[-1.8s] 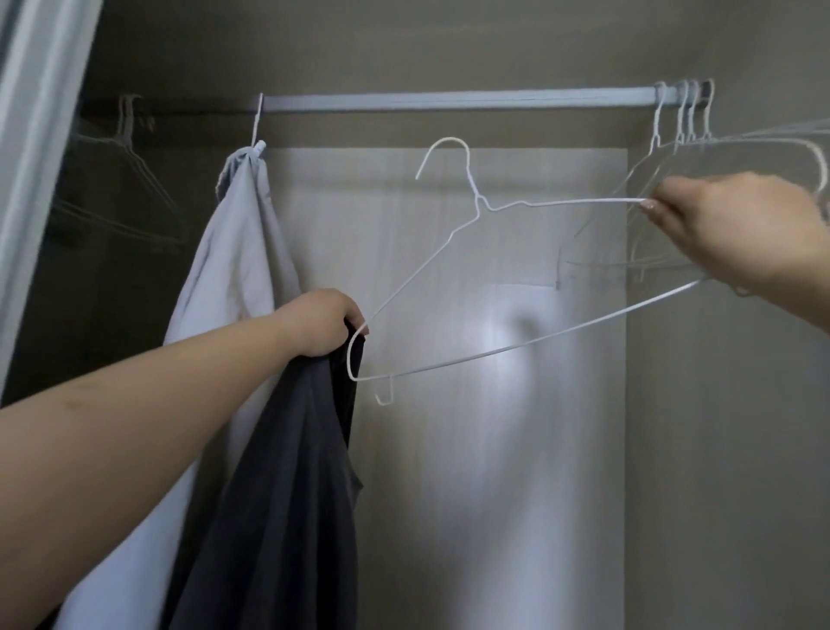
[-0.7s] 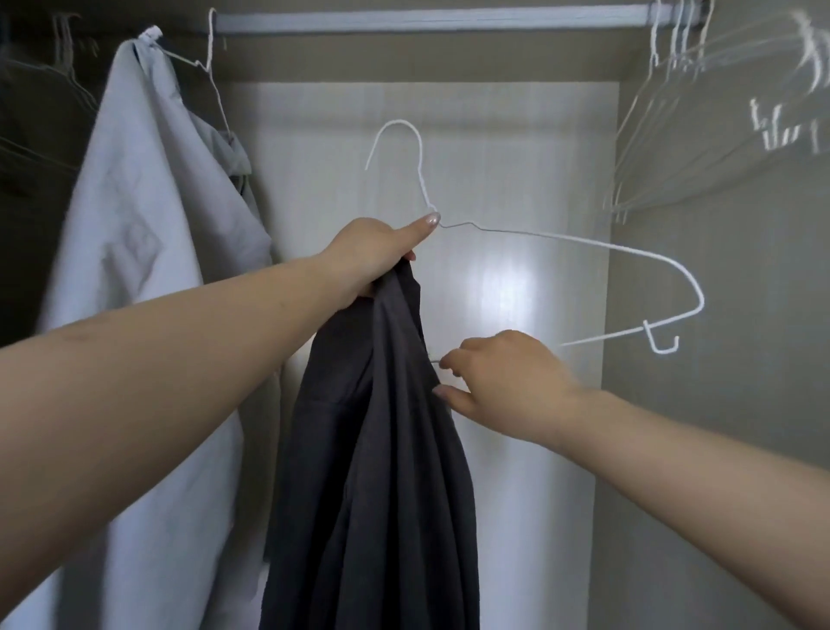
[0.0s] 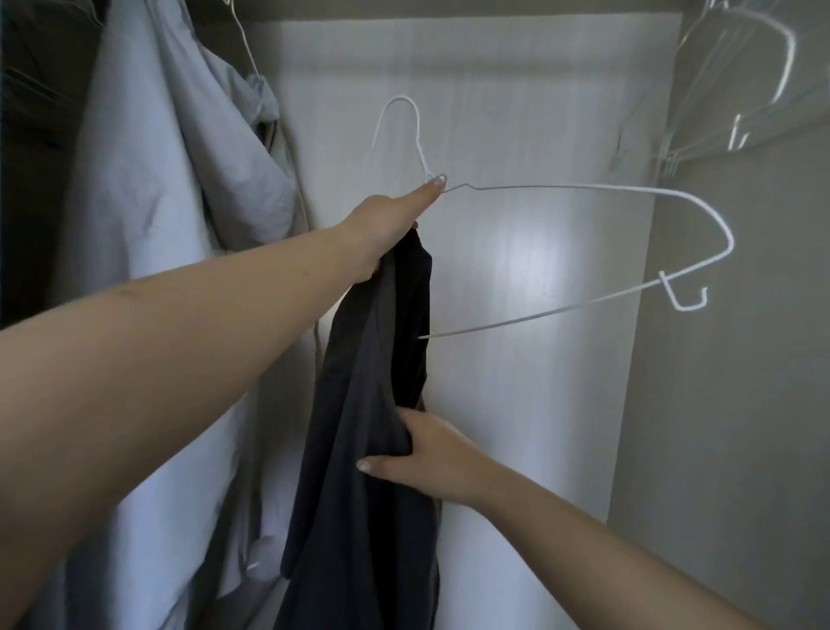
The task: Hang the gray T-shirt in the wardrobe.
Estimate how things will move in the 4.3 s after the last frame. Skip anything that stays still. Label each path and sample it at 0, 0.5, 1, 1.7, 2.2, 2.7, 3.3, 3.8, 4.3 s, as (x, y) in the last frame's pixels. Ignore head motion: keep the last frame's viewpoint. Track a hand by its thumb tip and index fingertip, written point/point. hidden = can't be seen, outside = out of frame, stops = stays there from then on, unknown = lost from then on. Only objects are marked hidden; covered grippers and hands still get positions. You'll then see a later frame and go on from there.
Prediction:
dark gray T-shirt: (370, 455) (382, 486) (433, 493) (464, 494) (475, 499) (469, 496) (457, 438) (344, 300) (241, 187)
white wire hanger: (460, 221) (377, 292) (435, 291) (477, 254) (516, 269) (513, 260) (446, 201) (364, 97) outside
left hand: (446, 172)/(421, 221) (370, 267)/(355, 294) (438, 269)/(410, 300) (369, 285)/(382, 290) (361, 312)/(354, 307) (394, 278)/(404, 278) (372, 227)/(380, 227) (346, 93)/(351, 99) outside
right hand: (352, 460)/(355, 413) (507, 442)/(542, 434) (507, 360)/(550, 360) (572, 325)/(555, 319) (555, 310)/(536, 307) (548, 302)/(529, 298) (512, 235)/(500, 258) (330, 82)/(324, 112) outside

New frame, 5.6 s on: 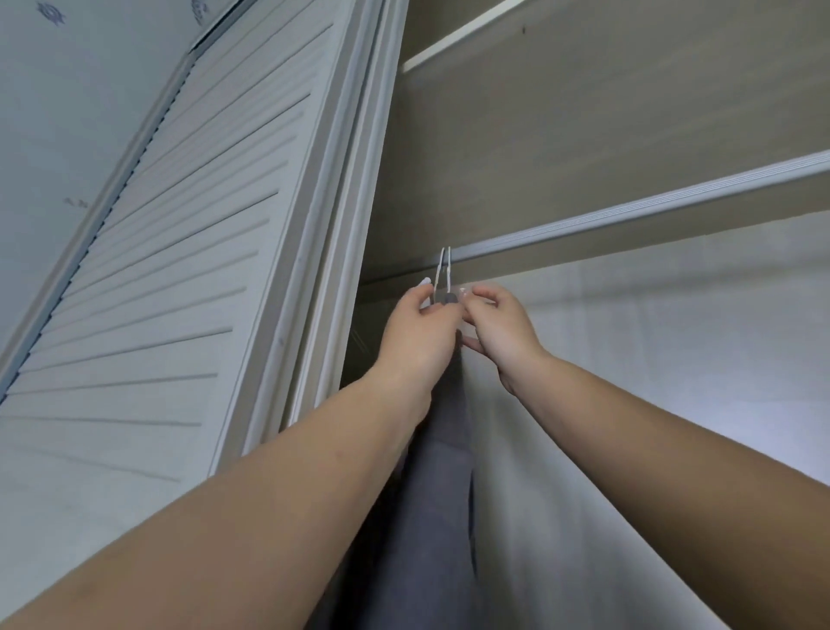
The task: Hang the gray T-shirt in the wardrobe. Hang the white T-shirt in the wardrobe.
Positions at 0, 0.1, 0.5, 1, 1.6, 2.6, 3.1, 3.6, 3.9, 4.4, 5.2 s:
dark gray T-shirt: (428, 520) (443, 518) outside stops
left hand: (457, 312)/(437, 287) (451, 323)/(457, 297) (453, 346)/(430, 311) unknown
right hand: (459, 291)/(461, 292) (477, 302)/(485, 296) (561, 302)/(567, 286) unknown

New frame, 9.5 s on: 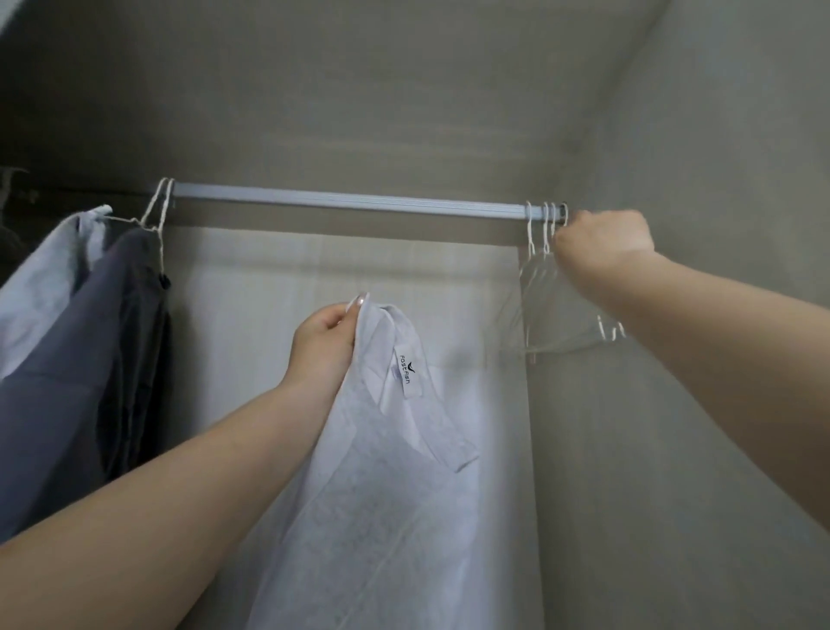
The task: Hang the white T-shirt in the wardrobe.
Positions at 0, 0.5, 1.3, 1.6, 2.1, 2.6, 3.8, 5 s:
white T-shirt with red lettering: (376, 487) (378, 486) (235, 550) (196, 583) (217, 607) (230, 618) outside outside
white wire hanger: (532, 260) (526, 270) (418, 301) (398, 320) (391, 313) (360, 355) (314, 418) (331, 466)
left hand: (365, 291)/(376, 318) (346, 304)/(359, 326) (257, 362)/(256, 392) (257, 380)/(267, 399) (255, 387)/(259, 407) (280, 385)/(278, 405) (267, 409)/(281, 414) (281, 483)/(247, 515)
right hand: (584, 237)/(573, 233) (564, 278)/(556, 273) (520, 274)/(530, 269) (504, 295)/(507, 287) (503, 291)/(500, 281) (461, 334)/(458, 333) outside (407, 550)/(400, 540)

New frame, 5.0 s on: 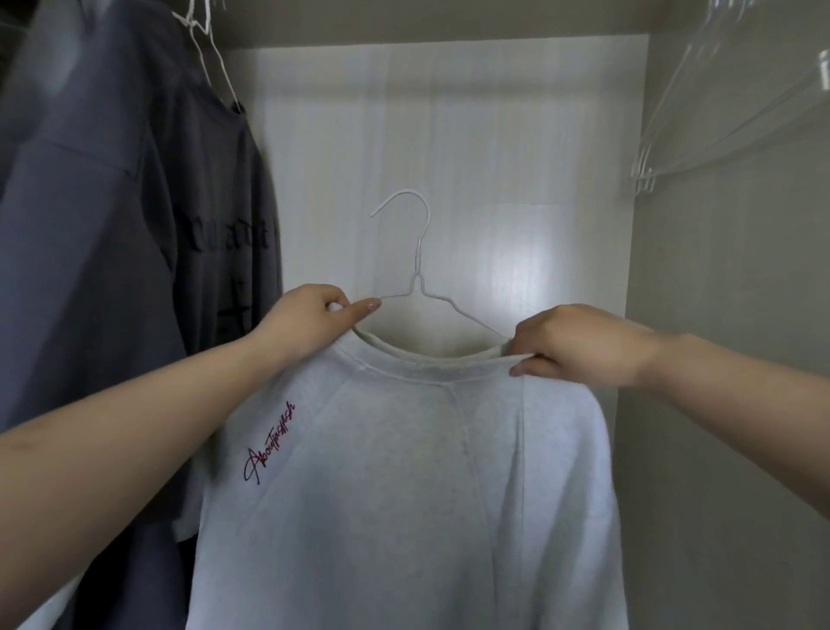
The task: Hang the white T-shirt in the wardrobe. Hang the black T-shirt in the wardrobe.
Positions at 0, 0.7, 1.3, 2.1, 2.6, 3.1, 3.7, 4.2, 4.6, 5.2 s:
white T-shirt with red lettering: (415, 487) (434, 464) (343, 375) (281, 243) (268, 257) (242, 309) (242, 309) (242, 309) hidden hidden
white wire hanger: (419, 294) (421, 250) (340, 155) outside (216, 28) (232, 31) (232, 31) hidden hidden hidden
left hand: (375, 299)/(347, 327) (370, 260)/(336, 289) (339, 173)/(354, 193) (176, 79)/(186, 30) (164, 75)/(168, 28) (158, 82)/(156, 42) unknown
right hand: (502, 362)/(493, 356) (501, 326)/(488, 314) (320, 188)/(311, 196) outside/(196, 10) (164, 14)/(173, 50) (220, 59)/(226, 37) unknown

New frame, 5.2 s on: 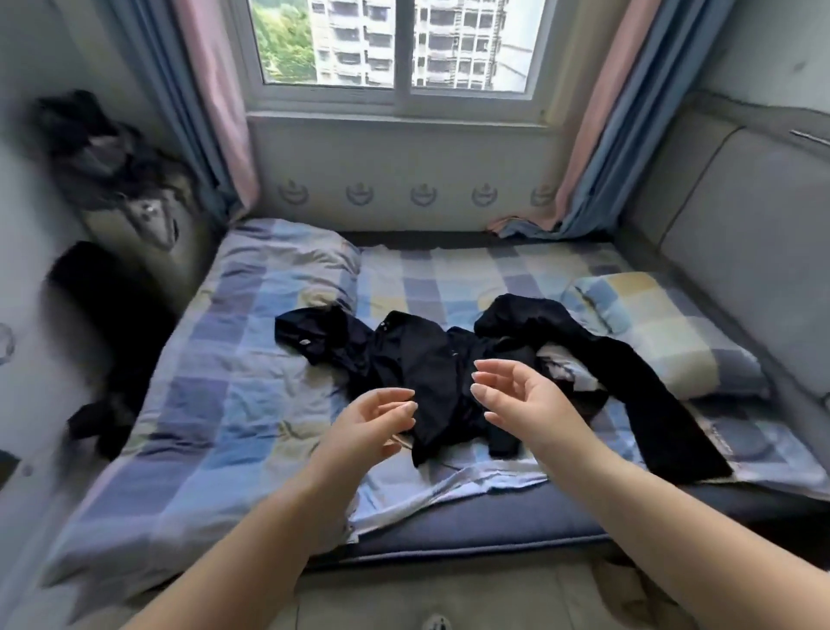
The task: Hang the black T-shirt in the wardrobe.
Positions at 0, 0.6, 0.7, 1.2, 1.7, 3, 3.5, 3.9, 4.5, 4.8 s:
black T-shirt: (335, 344) (335, 344) (335, 344) (335, 344) (335, 344) (372, 327) (409, 339) (368, 307) (478, 318) (665, 449)
left hand: (413, 404)/(416, 395) (343, 369)/(344, 367) (342, 366)/(343, 365) (318, 372)/(318, 370) (308, 354)/(300, 349) (325, 332)/(327, 328) (306, 259)/(316, 260) (309, 192)/(310, 193) (466, 130)/(467, 135) (653, 173)/(665, 172)
right hand: (469, 389)/(470, 367) (407, 340)/(407, 333) (406, 344)/(406, 337) (352, 365)/(353, 362) (322, 366)/(328, 351) (406, 277)/(397, 260) (440, 262)/(463, 270) (444, 254)/(425, 230) (616, 290)/(626, 283) outside

